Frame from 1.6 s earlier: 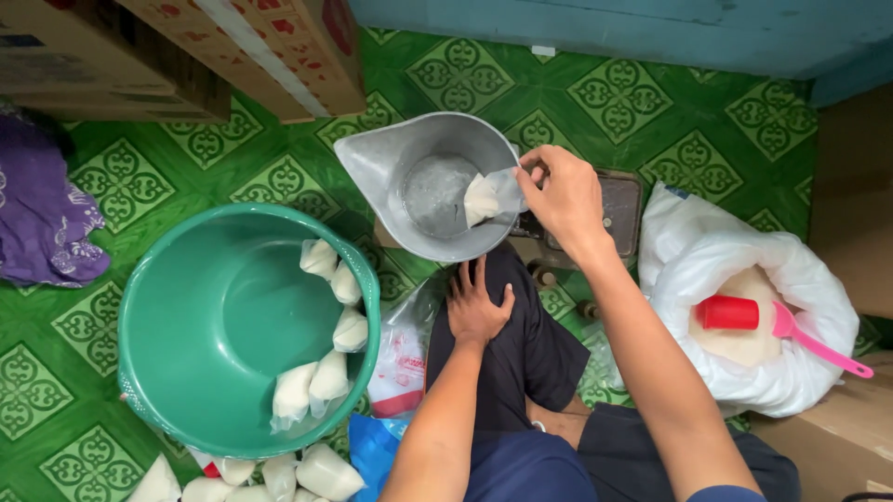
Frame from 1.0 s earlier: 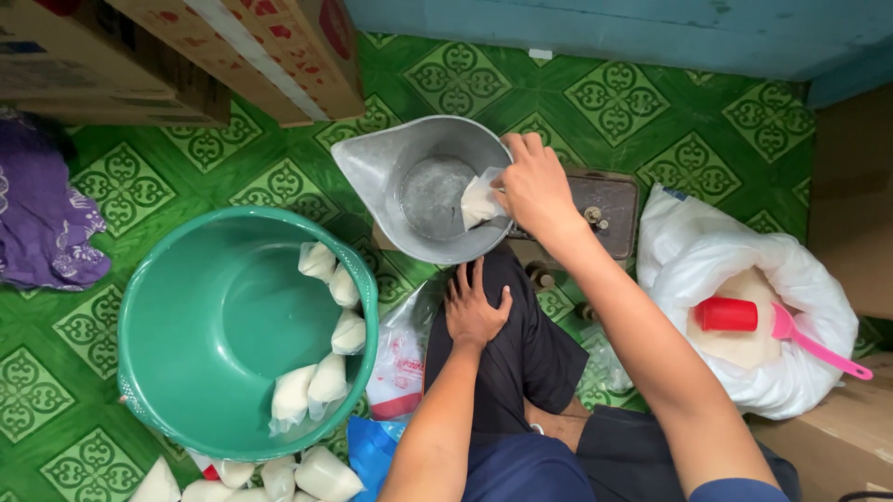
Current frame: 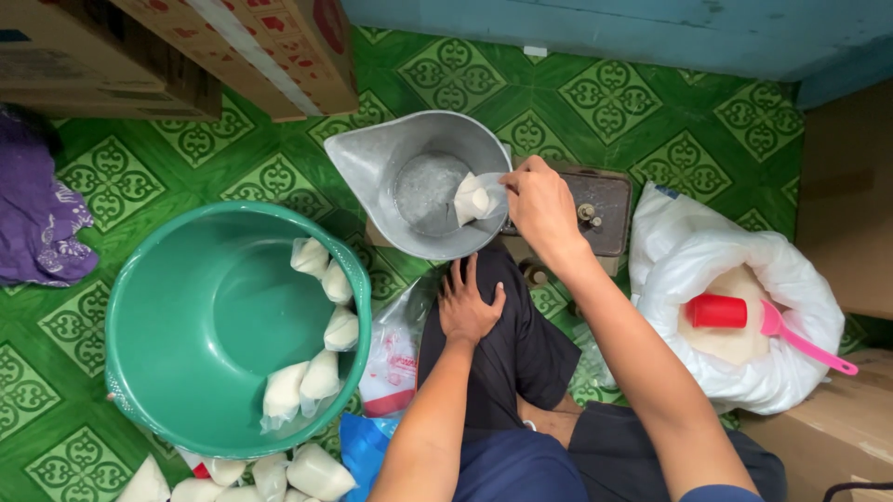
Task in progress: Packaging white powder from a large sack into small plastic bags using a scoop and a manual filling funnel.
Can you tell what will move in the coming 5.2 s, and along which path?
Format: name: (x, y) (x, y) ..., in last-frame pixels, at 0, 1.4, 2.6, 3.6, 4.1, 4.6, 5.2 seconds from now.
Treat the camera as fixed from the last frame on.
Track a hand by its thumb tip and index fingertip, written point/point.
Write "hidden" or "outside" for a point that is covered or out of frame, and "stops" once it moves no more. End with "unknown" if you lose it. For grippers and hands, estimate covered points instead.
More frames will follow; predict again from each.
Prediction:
red plastic cup: (716, 311) (716, 311) (755, 313) (730, 321) (753, 344) (782, 323) (624, 206)
right hand: (510, 190)/(502, 184) (511, 213)/(494, 205) (745, 284)/(729, 298) (711, 321)/(745, 325) (758, 355)/(775, 354) (789, 331)/(811, 336) (622, 223)/(664, 193)

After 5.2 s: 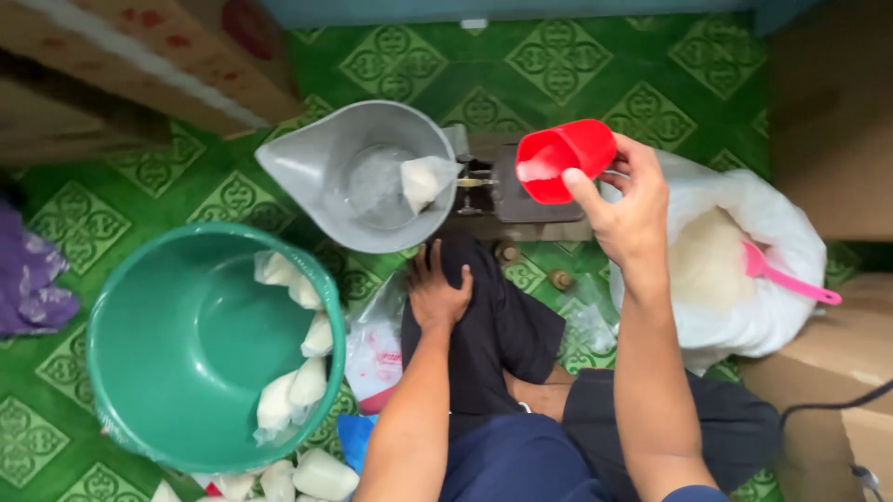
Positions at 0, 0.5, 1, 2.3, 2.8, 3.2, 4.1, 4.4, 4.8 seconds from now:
red plastic cup: (565, 159) (441, 138) (418, 140) (498, 150) (737, 244) (743, 274) (737, 285) (748, 288) (725, 237)
right hand: (563, 177)/(603, 139) (446, 174)/(475, 100) (435, 185)/(444, 98) (503, 171)/(530, 130) (727, 254)/(763, 245) (704, 285)/(772, 275) (721, 289)/(743, 301) (744, 296)/(759, 305) (723, 243)/(749, 242)

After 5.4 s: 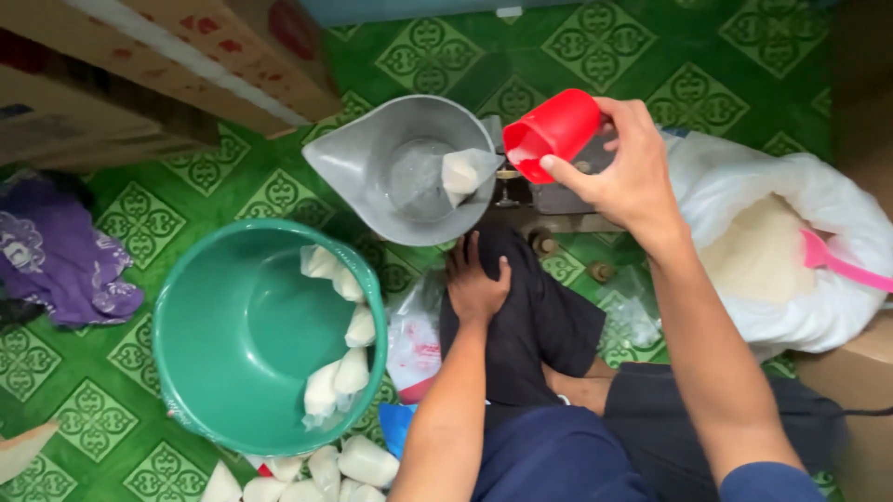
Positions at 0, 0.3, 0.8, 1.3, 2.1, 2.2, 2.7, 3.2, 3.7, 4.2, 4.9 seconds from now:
red plastic cup: (551, 135) (497, 130) (479, 135) (478, 135) (624, 164) (694, 198) (795, 251) (734, 231) (781, 262) (808, 248) (564, 146)
left hand: (504, 260)/(475, 233) (504, 263)/(473, 235) (504, 265)/(472, 235) (504, 264)/(471, 235) (496, 264)/(471, 235) (493, 265)/(469, 236) (485, 259)/(463, 233) (486, 262)/(466, 236) stops
right hand: (549, 166)/(591, 105) (500, 169)/(522, 93) (494, 176)/(499, 94) (492, 175)/(499, 94) (626, 187)/(658, 149) (692, 217)/(731, 193) (753, 261)/(834, 247) (715, 248)/(763, 220) (772, 280)/(807, 271) (807, 259)/(839, 257) (564, 171)/(602, 115)

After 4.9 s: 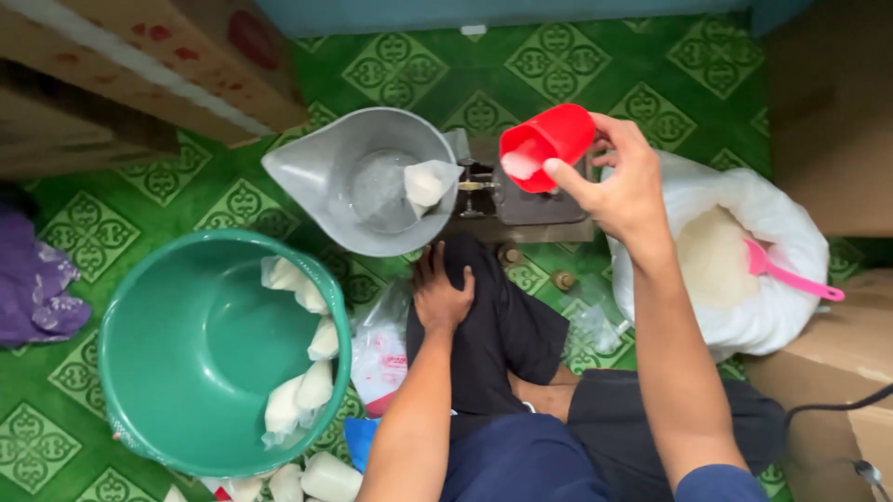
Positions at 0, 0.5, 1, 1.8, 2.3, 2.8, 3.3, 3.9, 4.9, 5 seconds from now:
red plastic cup: (547, 146) (449, 141) (434, 142) (432, 144) (433, 141) (489, 144) (647, 214) (733, 269) (728, 276) (733, 280)
right hand: (547, 170)/(583, 119) (445, 177)/(474, 102) (443, 188)/(450, 101) (445, 191)/(447, 104) (444, 188)/(450, 102) (494, 171)/(522, 120) (648, 232)/(675, 211) (698, 284)/(760, 270) (722, 283)/(740, 290) (730, 288)/(740, 297)

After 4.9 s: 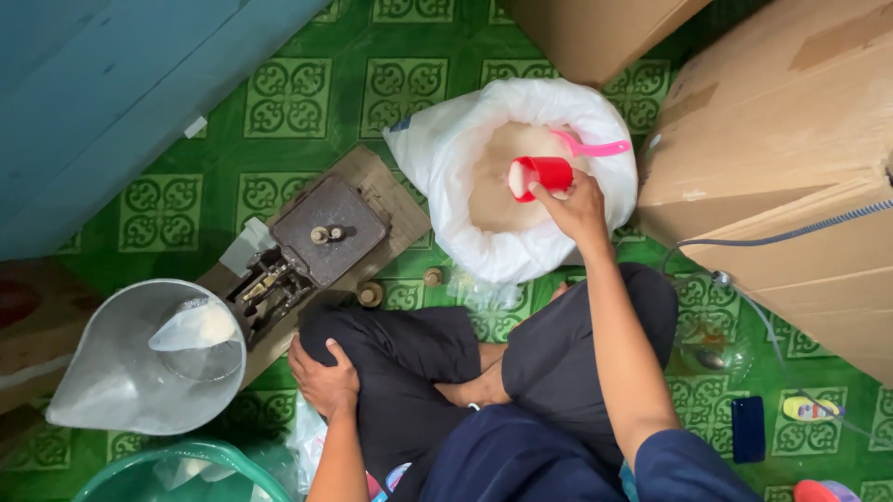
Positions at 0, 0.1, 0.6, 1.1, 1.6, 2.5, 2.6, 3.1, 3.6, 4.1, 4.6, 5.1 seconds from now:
red plastic cup: (540, 177) (543, 180) (542, 171) (368, 196) (180, 299) (132, 341) (133, 340) (152, 324) (290, 253) (558, 167) (508, 189) (512, 200)
right hand: (536, 189)/(561, 179) (542, 190)/(562, 187) (538, 181)/(567, 172) (374, 212)/(404, 168) (201, 327)/(195, 252) (196, 356)/(111, 304) (197, 355)/(110, 304) (191, 348)/(150, 279) (307, 268)/(312, 215) (536, 188)/(579, 164) (507, 212)/(531, 169) (462, 226)/(486, 208)

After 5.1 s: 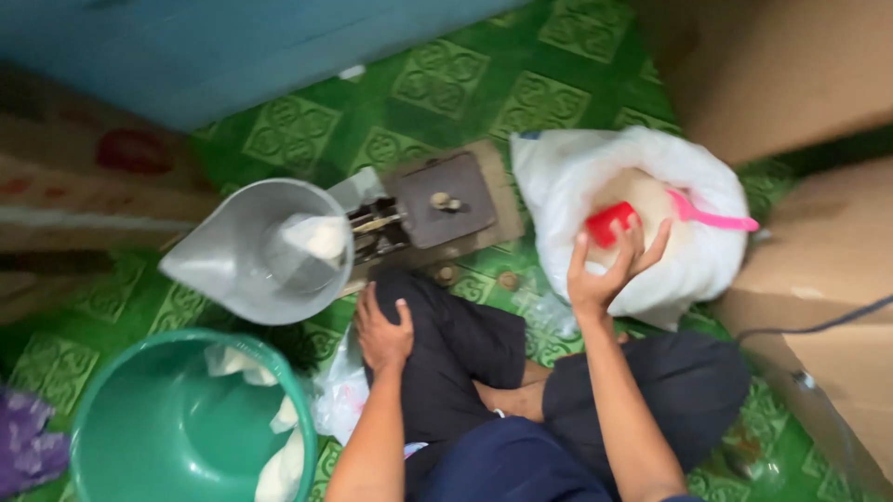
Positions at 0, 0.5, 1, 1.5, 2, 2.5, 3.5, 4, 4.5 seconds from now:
small clear bag of white powder: (318, 237) (318, 237) (315, 250) (319, 251) (572, 389) (622, 436) (629, 426) (621, 411) (601, 412)
left hand: (402, 303)/(373, 283) (402, 305)/(371, 287) (403, 307)/(372, 289) (403, 309)/(374, 291) (404, 323)/(392, 305) (584, 332)/(641, 349) (595, 356)/(627, 366) (563, 350)/(620, 368) (548, 354)/(582, 349)
right hand: (577, 231)/(611, 221) (327, 244)/(315, 225) (304, 230)/(301, 230) (322, 241)/(306, 249) (602, 371)/(592, 409) outside outside (739, 501)/(744, 501) (658, 483)/(656, 481)

